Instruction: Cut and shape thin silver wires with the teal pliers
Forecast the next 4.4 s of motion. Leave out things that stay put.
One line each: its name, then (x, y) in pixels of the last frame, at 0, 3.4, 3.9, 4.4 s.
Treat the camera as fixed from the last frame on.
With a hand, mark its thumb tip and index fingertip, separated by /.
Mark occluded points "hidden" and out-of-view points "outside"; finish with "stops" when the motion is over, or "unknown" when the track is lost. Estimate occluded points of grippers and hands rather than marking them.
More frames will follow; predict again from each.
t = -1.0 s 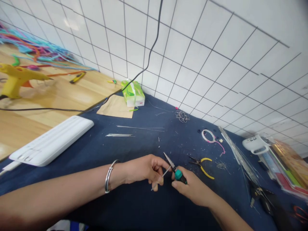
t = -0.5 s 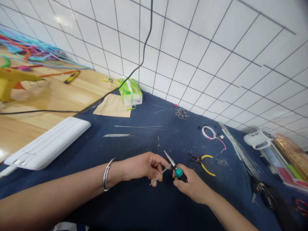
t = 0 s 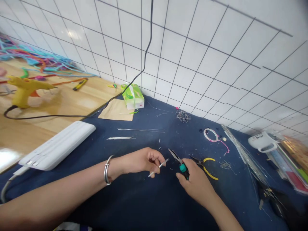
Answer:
teal needle-nose pliers: (182, 167) (187, 178) stops
long thin silver wires: hidden (258, 166) (279, 150) (237, 145)
right hand: (181, 174)/(181, 164) (270, 167)/(270, 170) (274, 157)/(262, 153) (235, 153)/(229, 150)

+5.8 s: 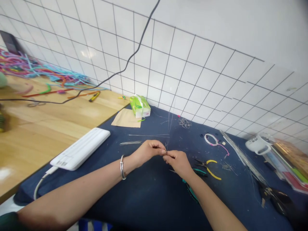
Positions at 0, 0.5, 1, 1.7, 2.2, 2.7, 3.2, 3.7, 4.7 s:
bundle of short silver wires: hidden hidden hidden hidden hidden (154, 156) hidden hidden (169, 164)
long thin silver wires: (170, 127) (169, 124) (166, 127) (182, 139) (153, 145) (170, 135) (186, 138) (148, 132) (177, 143)
left hand: (165, 152)/(165, 152) (166, 152)/(166, 152) (155, 148)/(155, 148) (160, 160)/(160, 160) (141, 156)/(140, 157) (156, 153)/(157, 156) (171, 166)/(171, 164) (148, 158)/(146, 159) (173, 164)/(173, 162)
right hand: (166, 157)/(164, 162) (163, 157)/(163, 163) (165, 160)/(159, 160) (163, 154)/(159, 156) (142, 152)/(139, 155) (159, 147)/(158, 149) (174, 156)/(172, 158) (147, 155)/(145, 158) (195, 200)/(195, 172)

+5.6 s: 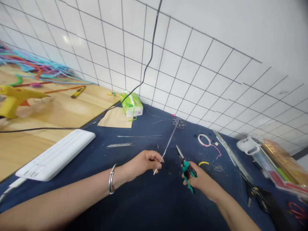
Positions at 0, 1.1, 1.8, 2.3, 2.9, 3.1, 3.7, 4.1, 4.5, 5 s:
teal needle-nose pliers: (186, 167) (167, 168) (169, 163) (168, 159) (171, 158) (172, 158) (175, 159) (176, 159) (174, 159) (174, 158)
long thin silver wires: (169, 141) (175, 143) (174, 141) (173, 140) (177, 140) (178, 140) (180, 141) (181, 142) (178, 141) (178, 140)
left hand: (161, 167)/(163, 163) (155, 175)/(164, 165) (156, 171)/(164, 163) (157, 168)/(163, 163) (158, 170)/(165, 163) stops
right hand: (188, 181)/(182, 169) (176, 179)/(169, 166) (172, 174)/(166, 165) (170, 172)/(165, 165) (173, 171)/(166, 162) (176, 170)/(167, 161) (177, 172)/(168, 162) (180, 173)/(168, 164) (175, 172)/(167, 163) (175, 172)/(167, 162)

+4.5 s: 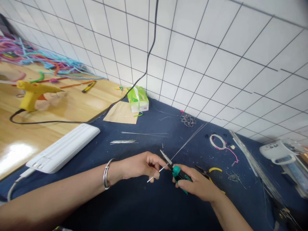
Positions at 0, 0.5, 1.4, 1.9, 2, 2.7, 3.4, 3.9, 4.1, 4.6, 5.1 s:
teal needle-nose pliers: (176, 171) (175, 170) (174, 170) (174, 170) (174, 171) (172, 169) (170, 170) (174, 169) (175, 170) (178, 174) (166, 189)
bundle of short silver wires: (157, 173) (157, 174) (157, 174) (157, 175) (157, 174) (156, 174) (156, 173) (156, 173) (155, 173) (155, 164) (159, 162)
long thin silver wires: (185, 144) (184, 143) (183, 143) (184, 144) (184, 144) (182, 144) (183, 141) (184, 140) (181, 142) (170, 150) (170, 150)
left hand: (160, 178)/(169, 171) (160, 179)/(169, 171) (159, 179)/(169, 168) (158, 179)/(168, 168) (158, 178)/(168, 168) (159, 178)/(168, 168) (159, 176)/(168, 167) (159, 176)/(167, 168) (158, 177)/(167, 169) (159, 166)/(163, 161) (161, 167)/(162, 163)
right hand: (178, 183)/(170, 170) (179, 183)/(171, 168) (178, 183)/(171, 167) (178, 183)/(171, 167) (178, 183)/(171, 167) (176, 184)/(172, 175) (172, 178)/(173, 173) (171, 178)/(174, 175) (173, 181)/(175, 177) (176, 180)/(177, 176) (171, 194)/(172, 186)

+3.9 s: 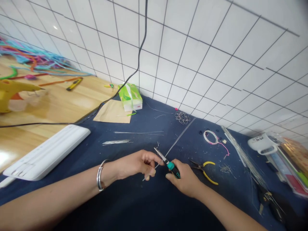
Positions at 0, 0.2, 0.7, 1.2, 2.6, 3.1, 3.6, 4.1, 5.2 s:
teal needle-nose pliers: (170, 166) (172, 166) (174, 170) (163, 185) (180, 194) stops
bundle of short silver wires: (152, 171) (152, 171) (151, 162) (155, 160) (152, 152) (150, 150) (150, 151) (154, 153) hidden
long thin silver wires: (180, 137) (176, 139) (166, 147) (166, 147) (166, 147) (164, 145) (165, 148) (160, 149) hidden
left hand: (155, 173)/(163, 165) (155, 174)/(164, 166) (155, 164)/(159, 158) (157, 164)/(158, 160) (155, 153)/(154, 150) (154, 151)/(153, 148) (153, 153)/(152, 150) (155, 161)/(153, 160) (133, 153)/(134, 155)
right hand: (168, 175)/(171, 171) (170, 177)/(172, 173) (173, 175)/(173, 172) (168, 189)/(168, 182) (167, 162)/(170, 164) (169, 149)/(167, 147) (168, 148)/(169, 149) (164, 157)/(163, 157) (177, 175)/(169, 172)

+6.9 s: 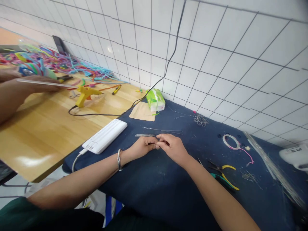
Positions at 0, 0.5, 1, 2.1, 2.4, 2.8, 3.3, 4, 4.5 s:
teal needle-nose pliers: (216, 176) (216, 176) (226, 177) (204, 138) (203, 139) (202, 140) (201, 141) (201, 143) (200, 150)
long thin silver wires: hidden (177, 128) (200, 133) (196, 133) (198, 133) (197, 134) (197, 137) (200, 138) (207, 144)
left hand: (159, 147)/(160, 149) (165, 150)/(166, 151) (190, 156)/(191, 156) (187, 156)/(191, 152) (187, 157)/(192, 154) (187, 158)/(190, 154) (186, 159)/(190, 155) (185, 160)/(189, 157) (185, 162)/(191, 159)
right hand: (159, 142)/(156, 138) (208, 199)/(213, 173) (219, 190)/(215, 172) (201, 161)/(193, 153) (200, 161)/(192, 153) (198, 161)/(191, 154) (197, 161)/(191, 158) (194, 167)/(192, 162) (198, 172)/(192, 162)

